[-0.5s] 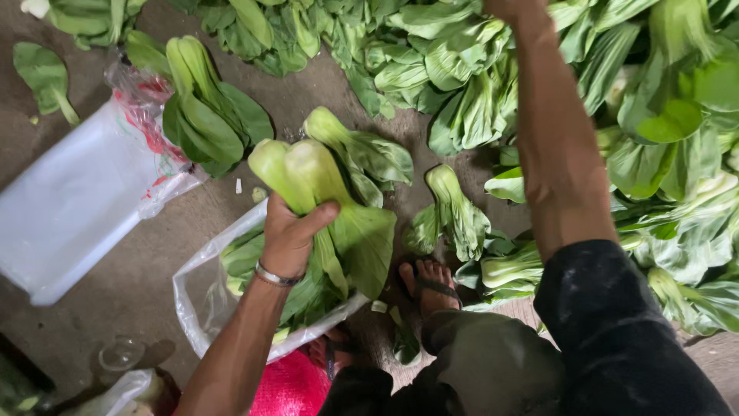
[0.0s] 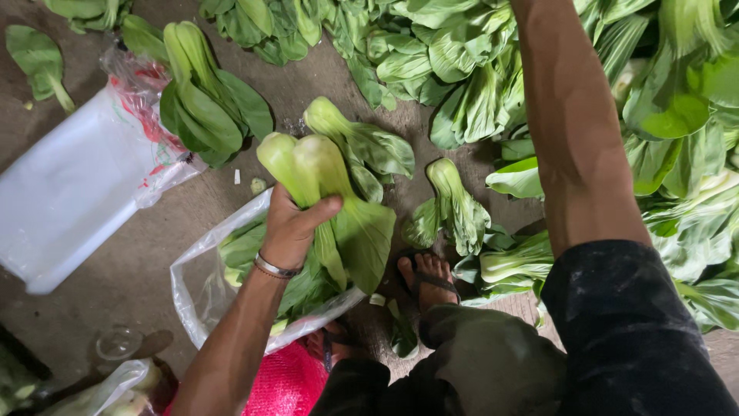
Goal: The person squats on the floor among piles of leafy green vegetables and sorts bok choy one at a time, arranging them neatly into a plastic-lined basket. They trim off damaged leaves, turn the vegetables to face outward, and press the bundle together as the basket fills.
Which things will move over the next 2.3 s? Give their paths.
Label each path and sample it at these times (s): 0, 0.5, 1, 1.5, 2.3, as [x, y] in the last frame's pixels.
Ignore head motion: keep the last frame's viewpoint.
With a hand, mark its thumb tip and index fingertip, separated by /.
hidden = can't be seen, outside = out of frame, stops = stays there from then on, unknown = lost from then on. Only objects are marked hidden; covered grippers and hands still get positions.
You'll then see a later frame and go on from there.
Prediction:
pair of bok choy heads: [314, 179] [283, 178] [273, 177] [287, 207] [316, 222]
single bok choy head: hidden hidden [541, 144] [353, 182] [298, 220]
left hand: [336, 200]/[326, 169] [323, 195]/[293, 160] [318, 199]/[268, 154] [320, 221]/[283, 189] [349, 251]/[328, 215]

